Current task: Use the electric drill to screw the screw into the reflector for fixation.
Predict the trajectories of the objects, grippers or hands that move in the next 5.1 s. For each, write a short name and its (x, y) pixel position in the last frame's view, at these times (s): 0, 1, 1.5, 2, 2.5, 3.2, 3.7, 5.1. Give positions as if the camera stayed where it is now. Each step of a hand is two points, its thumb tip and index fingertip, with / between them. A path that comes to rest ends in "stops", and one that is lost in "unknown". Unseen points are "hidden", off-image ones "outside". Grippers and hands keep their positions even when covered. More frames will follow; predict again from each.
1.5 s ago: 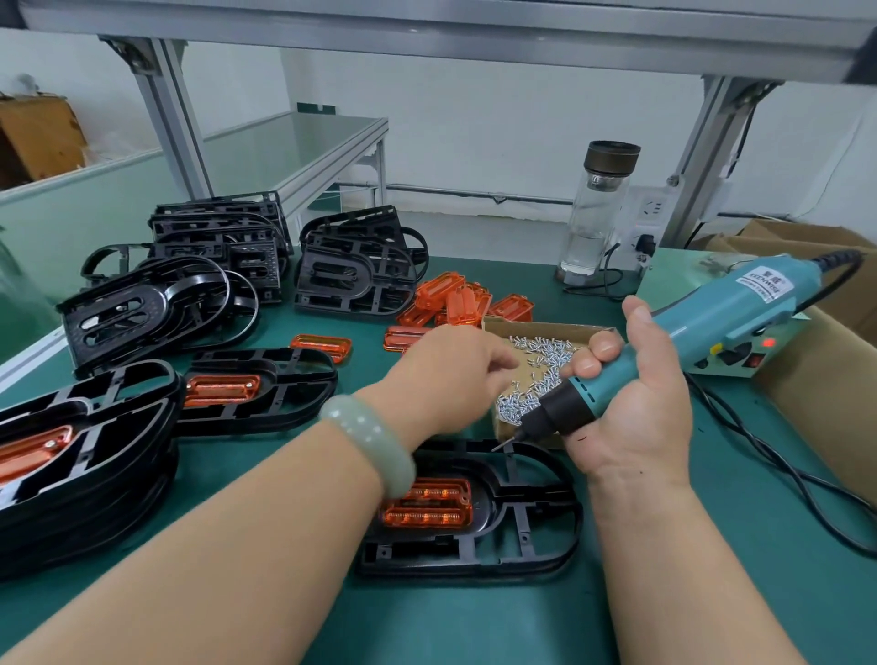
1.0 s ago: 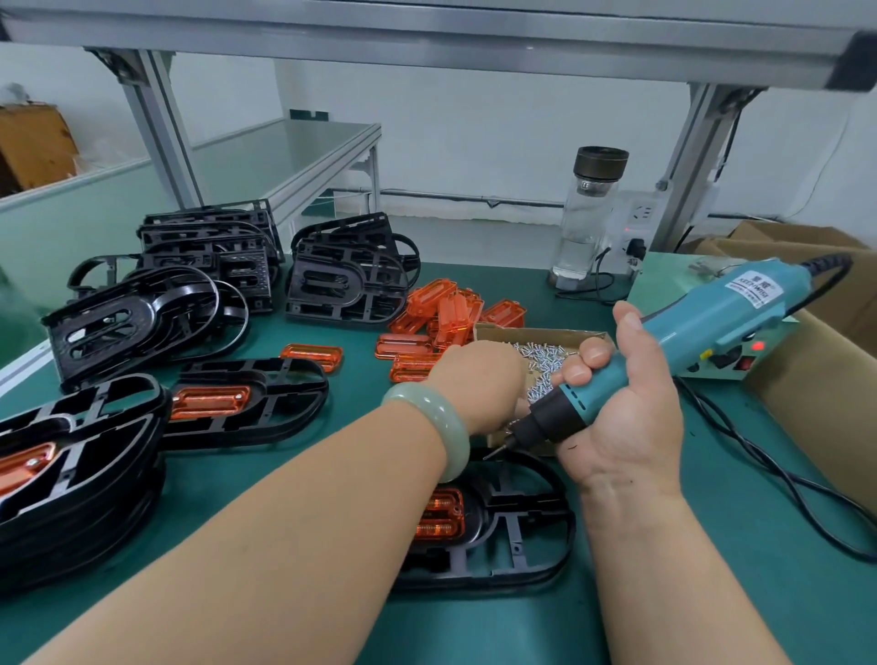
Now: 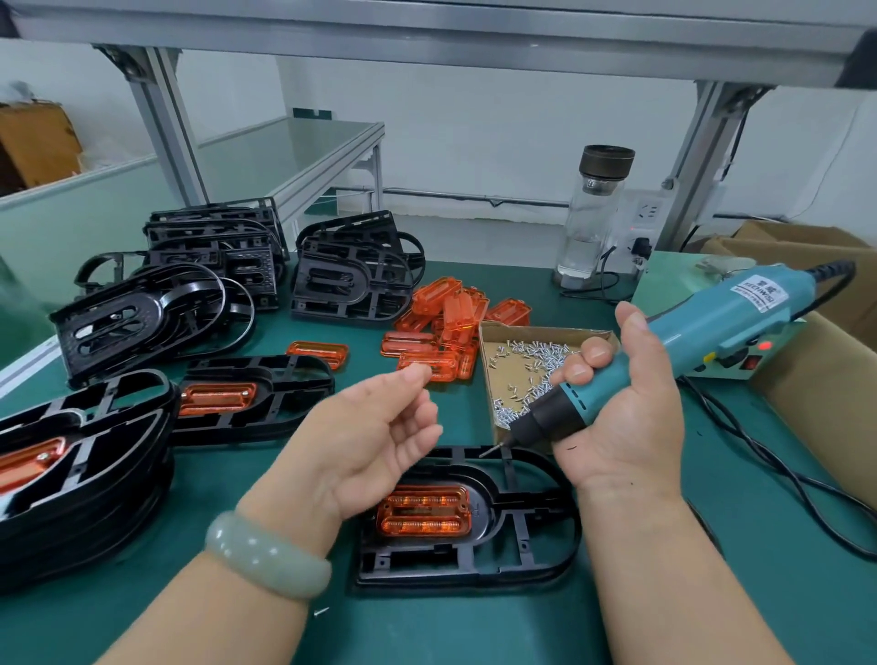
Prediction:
teal electric screwdriver: (671, 346) (669, 367) (661, 378) (662, 375) (663, 373) (670, 372) (675, 372) (641, 328)
small silver screw: hidden hidden (451, 433) (454, 427) (456, 430) (450, 427) (454, 425) (476, 488)
left hand: (429, 368)/(434, 378) (427, 445)/(446, 424) (444, 430)/(452, 432) (453, 428)/(461, 427) (452, 435)/(459, 429) (445, 427)/(453, 426) (442, 414)/(453, 426) (445, 494)/(444, 498)
right hand: (621, 312)/(618, 309) (632, 322)/(629, 333) (638, 320)/(631, 349) (632, 318)/(620, 346) (629, 319)/(619, 343) (629, 319)/(618, 333) (634, 318)/(623, 331) (561, 318)/(571, 316)

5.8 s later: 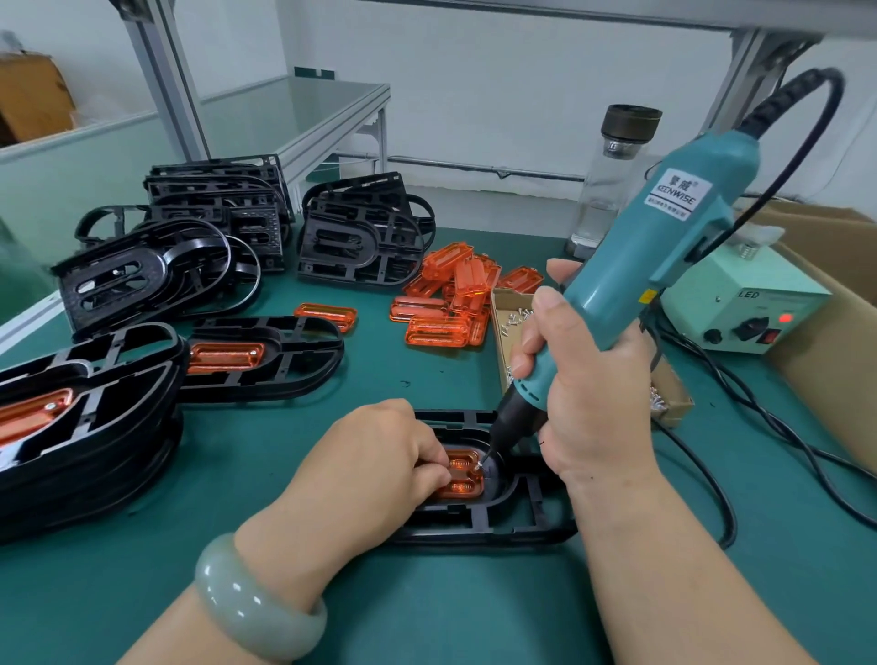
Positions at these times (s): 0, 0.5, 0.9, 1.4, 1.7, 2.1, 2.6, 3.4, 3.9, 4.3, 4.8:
teal electric screwdriver: (633, 267) (582, 249) (593, 256) (566, 263) (641, 267) (662, 294) (665, 309) (670, 309) (696, 303) (707, 304) (695, 337)
left hand: (454, 457)/(458, 457) (457, 459)/(458, 460) (457, 456)/(456, 459) (457, 452)/(453, 456) (457, 451)/(453, 450) (359, 381)/(376, 340) (375, 341)/(383, 342) (345, 325)/(349, 297) (526, 363)/(531, 369) (537, 293)/(544, 300) (424, 377)/(414, 358)
right hand: (537, 290)/(545, 271) (477, 309)/(478, 274) (488, 328)/(496, 300) (465, 336)/(472, 306) (516, 320)/(519, 278) (578, 286)/(584, 266) (603, 290)/(598, 275) (608, 286)/(607, 279) (623, 282)/(634, 277) (632, 280)/(641, 275) (659, 285)/(660, 298)

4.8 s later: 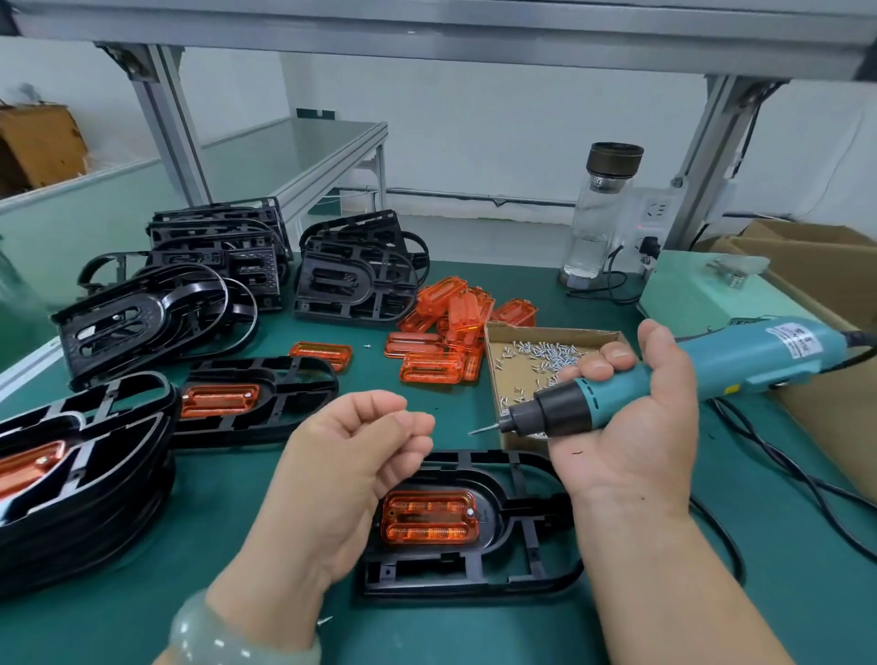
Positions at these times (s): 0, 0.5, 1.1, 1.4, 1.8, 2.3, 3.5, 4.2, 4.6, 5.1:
teal electric screwdriver: (682, 374) (669, 384) (680, 378) (682, 377) (687, 374) (687, 376) (588, 333) (501, 309) (500, 317) (496, 319)
small silver screw: hidden (458, 428) (461, 424) (463, 424) (467, 429) (456, 436) (430, 509) hidden hidden hidden
left hand: (415, 419)/(405, 400) (453, 419)/(459, 445) (451, 413)/(471, 429) (454, 414)/(473, 433) (459, 418)/(473, 445) (421, 440)/(429, 445) (444, 552)/(434, 506) (449, 550)/(442, 518) (456, 544)/(451, 510) (456, 546)/(455, 493)
right hand: (645, 323)/(646, 336) (642, 326)/(638, 346) (646, 321)/(635, 347) (643, 319)/(637, 340) (643, 324)/(642, 334) (641, 319)/(634, 333) (498, 348)/(505, 330) (404, 367)/(409, 329) (408, 395)/(412, 366) (398, 398)/(395, 347)

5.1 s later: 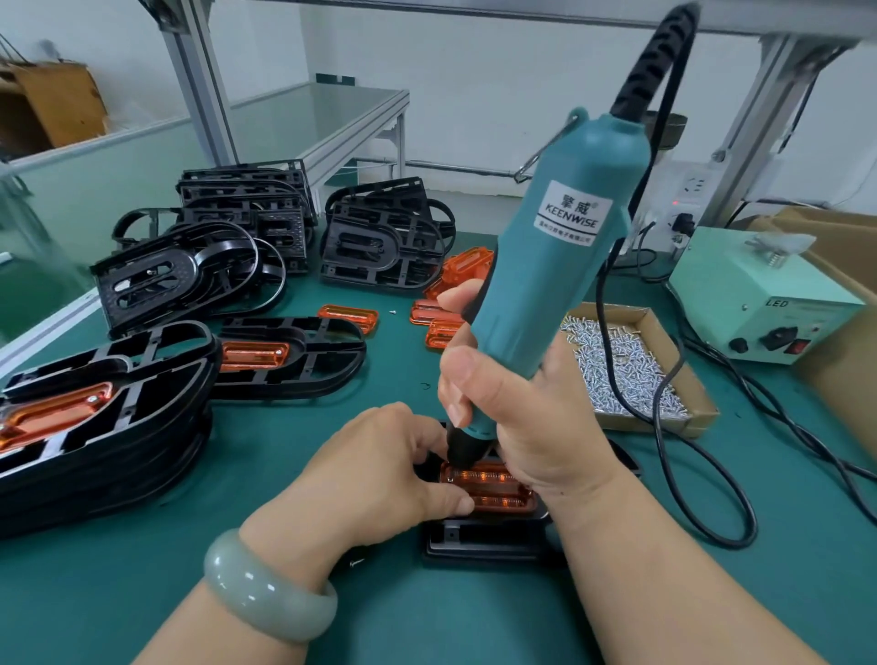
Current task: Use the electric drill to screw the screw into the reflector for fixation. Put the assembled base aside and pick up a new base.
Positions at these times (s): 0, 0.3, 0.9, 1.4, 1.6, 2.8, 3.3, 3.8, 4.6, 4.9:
teal electric screwdriver: (545, 274) (556, 271) (611, 248) (688, 280) (719, 288) (702, 288) (699, 290) (693, 292) (690, 299) (704, 295)
black plastic base with orange reflector: (513, 496) (513, 496) (513, 496) (513, 496) (513, 496) (268, 336) (229, 328) stops
black plastic base: (382, 255) (382, 255) (382, 255) (382, 255) (382, 255) (382, 255) (382, 255) (382, 255) (392, 265) (417, 268)
left hand: (483, 501)/(488, 449) (484, 502)/(483, 461) (483, 502)/(470, 478) (466, 429)/(468, 413) (502, 425)/(497, 373) (263, 297)/(274, 303) (355, 347)/(351, 341) (387, 290)/(385, 283) (384, 282)/(395, 251) (405, 306)/(424, 261)
right hand: (441, 351)/(442, 300) (448, 343)/(444, 297) (502, 298)/(469, 263) (614, 264)/(591, 258) (660, 279)/(638, 261) (681, 276)/(621, 255) (675, 278)/(615, 253) (659, 281)/(619, 261) (652, 276)/(611, 261) (676, 282)/(632, 260)

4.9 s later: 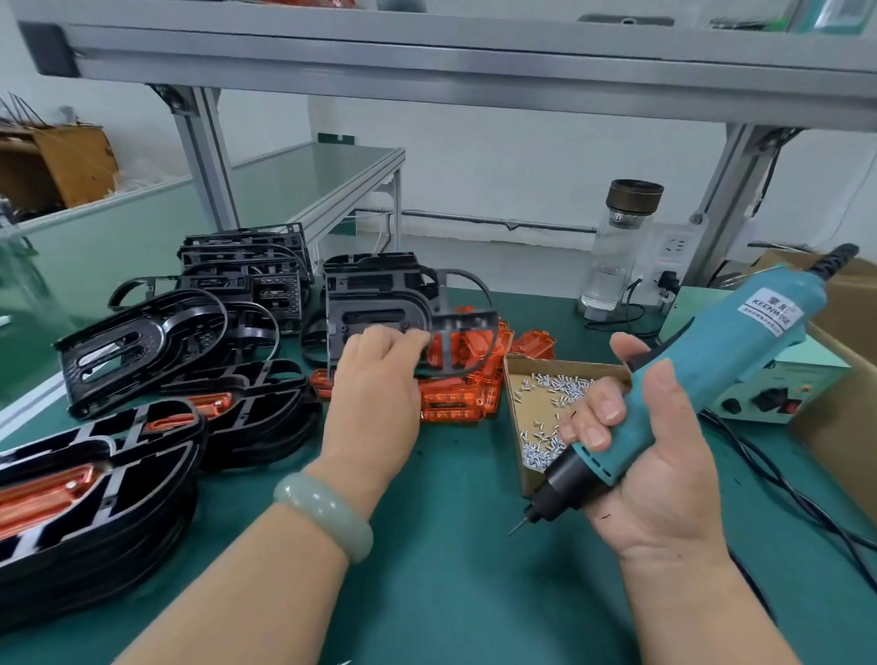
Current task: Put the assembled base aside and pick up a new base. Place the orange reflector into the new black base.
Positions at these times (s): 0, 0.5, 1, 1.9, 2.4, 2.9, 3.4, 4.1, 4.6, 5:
teal electric screwdriver: (688, 380) (711, 381) (728, 380) (700, 384) (695, 383) (699, 386) stops
black plastic base: (410, 336) (434, 442) (456, 543) (450, 558) stops
orange reflector: (449, 403) (449, 403) (449, 403) (462, 403) (460, 400) (461, 432) (399, 536) (404, 544) (404, 549) (405, 553)
left hand: (397, 375)/(417, 329) (425, 537)/(454, 469) (466, 576)/(484, 531) (451, 409)/(457, 365) (459, 415)/(467, 358) (468, 451)/(474, 373) (405, 542)/(435, 481) (386, 528)/(415, 525) (386, 533)/(417, 528) (397, 528)/(413, 522)
right hand: (659, 367)/(616, 341) (690, 346)/(634, 327) (706, 355)/(660, 333) (688, 356)/(629, 336) (677, 359)/(629, 342) (704, 368)/(632, 336) (687, 357)/(624, 339) (705, 375)/(623, 339) (705, 374)/(624, 337) (694, 370)/(620, 339)

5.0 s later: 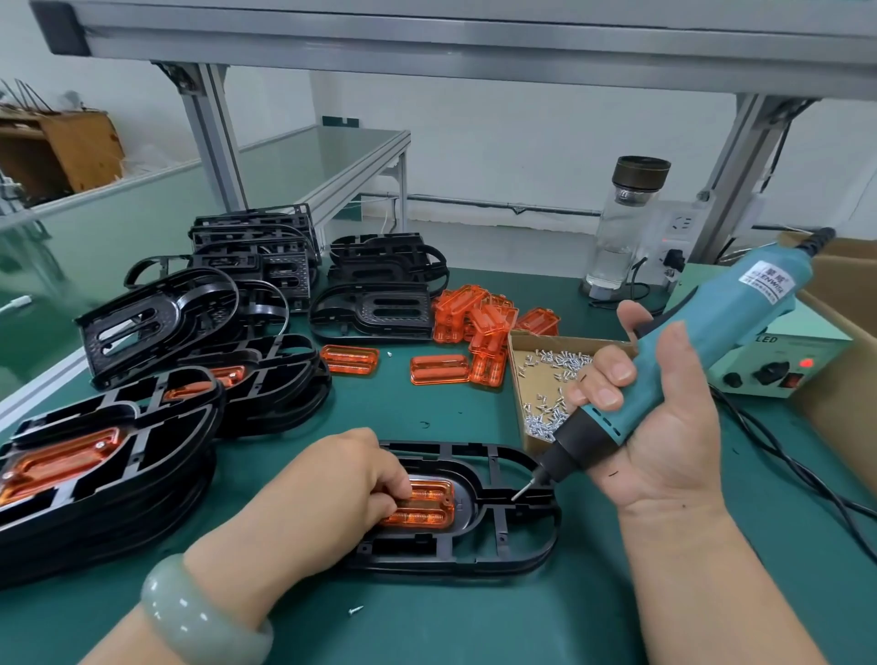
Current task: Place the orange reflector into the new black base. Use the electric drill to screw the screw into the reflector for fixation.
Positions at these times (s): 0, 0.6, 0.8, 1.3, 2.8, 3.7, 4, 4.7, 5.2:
teal electric screwdriver: (688, 351) (688, 351) (686, 350) (689, 350) (687, 387) (698, 379) (676, 362) (640, 341) (609, 332)
orange reflector: (412, 503) (440, 512) stops
small silver screw: hidden hidden hidden hidden (478, 444) (476, 453) (472, 475) (476, 506) (472, 511)
left hand: (404, 491)/(420, 485) (487, 404)/(498, 394) (553, 387)/(556, 410) (551, 388)/(550, 392) (473, 445)/(490, 450) (426, 490)/(433, 492) (439, 498)/(454, 488) (450, 499)/(463, 495) (452, 495)/(464, 487)
right hand: (688, 328)/(619, 305) (684, 324)/(620, 308) (684, 332)/(617, 308) (685, 330)/(616, 304) (678, 350)/(647, 342) (662, 327)/(645, 339) (626, 324)/(612, 340) (574, 333)/(570, 329) (527, 338)/(531, 325)

